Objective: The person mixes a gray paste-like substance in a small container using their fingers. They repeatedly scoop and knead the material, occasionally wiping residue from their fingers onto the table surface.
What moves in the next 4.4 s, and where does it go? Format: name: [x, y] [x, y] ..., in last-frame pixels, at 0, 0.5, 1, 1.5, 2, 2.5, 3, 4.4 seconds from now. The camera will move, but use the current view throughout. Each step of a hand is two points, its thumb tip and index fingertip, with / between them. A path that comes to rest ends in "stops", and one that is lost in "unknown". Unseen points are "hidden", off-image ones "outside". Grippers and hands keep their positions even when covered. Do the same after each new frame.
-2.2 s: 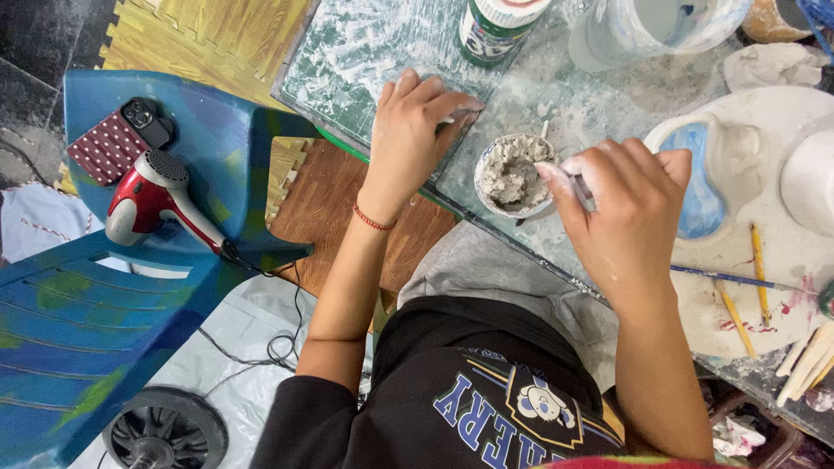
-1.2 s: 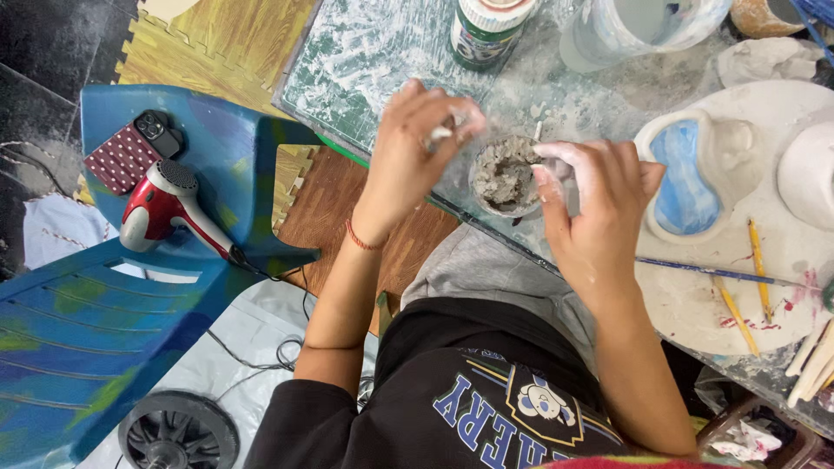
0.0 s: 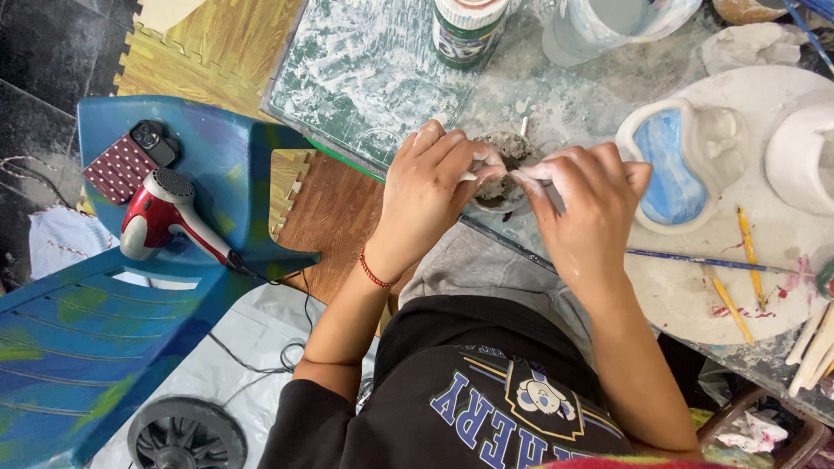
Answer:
small lump of white clay: [469, 176] [472, 174] [469, 177] [493, 192] [506, 185] [449, 155] [404, 102] [407, 103]
left hand: [480, 182]/[483, 156] [494, 175]/[485, 156] [493, 180]/[478, 163] [479, 198]/[504, 134] [517, 194]/[513, 183] [451, 151]/[461, 151] [396, 96]/[417, 111] [402, 97]/[419, 106]
right hand: [524, 181]/[534, 173] [522, 175]/[527, 166] [521, 183]/[533, 177] [499, 197]/[507, 182] [525, 183]/[530, 191] [521, 179]/[529, 179] [507, 168]/[523, 171] [509, 170]/[518, 168]

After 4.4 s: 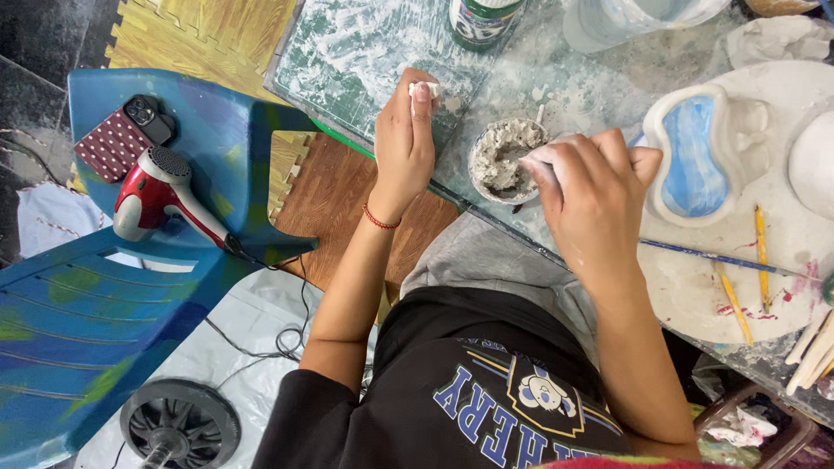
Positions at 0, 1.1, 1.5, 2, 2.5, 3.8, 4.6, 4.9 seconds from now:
small lump of white clay: [424, 90] [424, 89] [426, 89] [427, 91] [428, 91] [436, 91] [428, 96] [437, 148]
left hand: [419, 84]/[435, 93] [421, 84]/[436, 90] [421, 83]/[437, 89] [423, 85]/[438, 90] [425, 86]/[440, 92] [435, 85]/[444, 87] [428, 92]/[439, 89] [440, 149]/[459, 110]
right hand: [527, 167]/[538, 165] [523, 164]/[539, 161] [534, 163]/[537, 157] [534, 167]/[538, 172] [543, 163]/[546, 171] [529, 164]/[545, 169] [513, 171]/[535, 171] [521, 181]/[521, 159]

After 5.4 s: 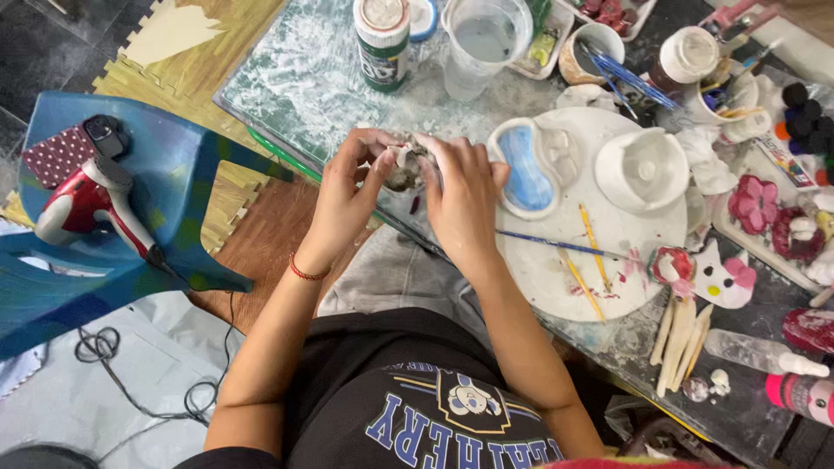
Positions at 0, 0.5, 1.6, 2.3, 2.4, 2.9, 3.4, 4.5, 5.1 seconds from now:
small lump of white clay: [395, 152] [415, 176] hidden hidden hidden [380, 135] [373, 120] [368, 123] [379, 130]
left hand: [391, 155]/[393, 143] [405, 174]/[410, 165] [401, 145]/[402, 167] [387, 139]/[387, 161] [382, 140]/[384, 156] [377, 132]/[380, 145] [369, 116]/[376, 128] [357, 115]/[374, 129] [378, 121]/[385, 126]
right hand: [425, 169]/[419, 139] [423, 173]/[423, 168] [418, 158]/[425, 155] [418, 168]/[420, 162] [411, 164]/[422, 157] [427, 164]/[419, 141] [410, 146]/[414, 139] [422, 150]/[427, 128] [432, 150]/[440, 142]

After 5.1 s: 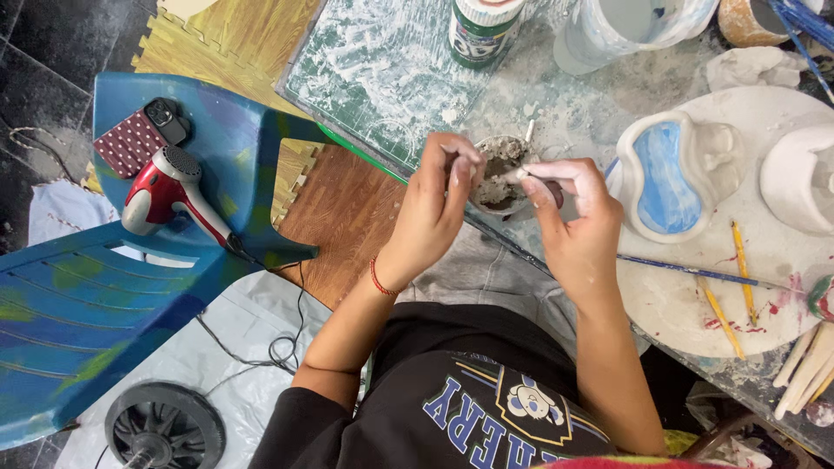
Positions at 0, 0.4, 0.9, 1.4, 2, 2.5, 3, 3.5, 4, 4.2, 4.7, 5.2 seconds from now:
small lump of white clay: [467, 164] [468, 160] [471, 155] [473, 149] [448, 126] [456, 135] [441, 95] stops
left hand: [467, 157]/[473, 157] [532, 195]/[524, 186] [532, 183]/[527, 177] [473, 149]/[478, 146] [447, 129]/[462, 131] [452, 137]/[466, 136] [436, 96]/[453, 94] stops
right hand: [525, 181]/[536, 170] [538, 197]/[547, 191] [544, 182]/[552, 175] [527, 180]/[536, 161] [530, 183]/[542, 168] [531, 180]/[547, 177] [522, 182]/[543, 179] [537, 183]/[537, 173] [536, 184]/[547, 171] [534, 185]/[547, 172] [540, 179]/[545, 174] [537, 184]/[554, 163]

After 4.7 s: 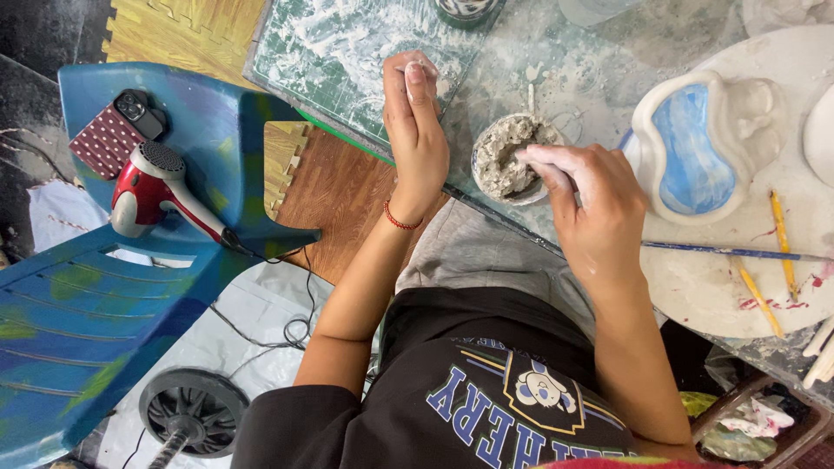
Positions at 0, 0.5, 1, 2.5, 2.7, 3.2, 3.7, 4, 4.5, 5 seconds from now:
right hand: [536, 161]/[540, 156] [533, 166]/[550, 142] [539, 163]/[548, 152] [554, 163]/[553, 153] [548, 165]/[547, 151] [559, 160]/[555, 151] [540, 166]/[547, 152] [541, 168]/[548, 150] [536, 172]/[544, 161] [536, 169]/[540, 156]

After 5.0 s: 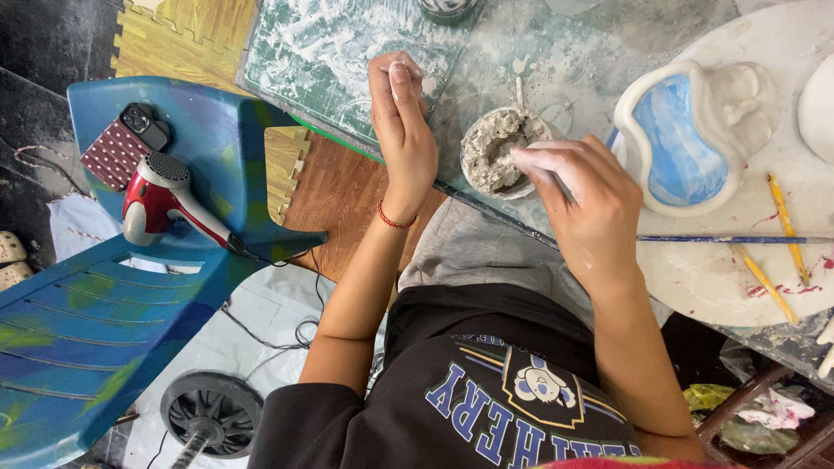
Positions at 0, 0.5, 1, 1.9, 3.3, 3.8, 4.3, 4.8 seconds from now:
small lump of white clay: [400, 68] [399, 69] [399, 67] [400, 67] [399, 68] [398, 71] [420, 81] [461, 130]
left hand: [396, 70]/[415, 73] [396, 71]/[415, 74] [395, 71]/[415, 72] [397, 71]/[418, 72] [396, 73]/[418, 72] [395, 74]/[415, 75] [418, 78]/[432, 84] [469, 130]/[466, 121]
right hand: [521, 164]/[523, 150] [517, 164]/[536, 155] [529, 159]/[530, 145] [524, 162]/[533, 144] [517, 158]/[533, 151] [521, 150]/[537, 147] [507, 152]/[537, 152] [507, 143]/[538, 152]

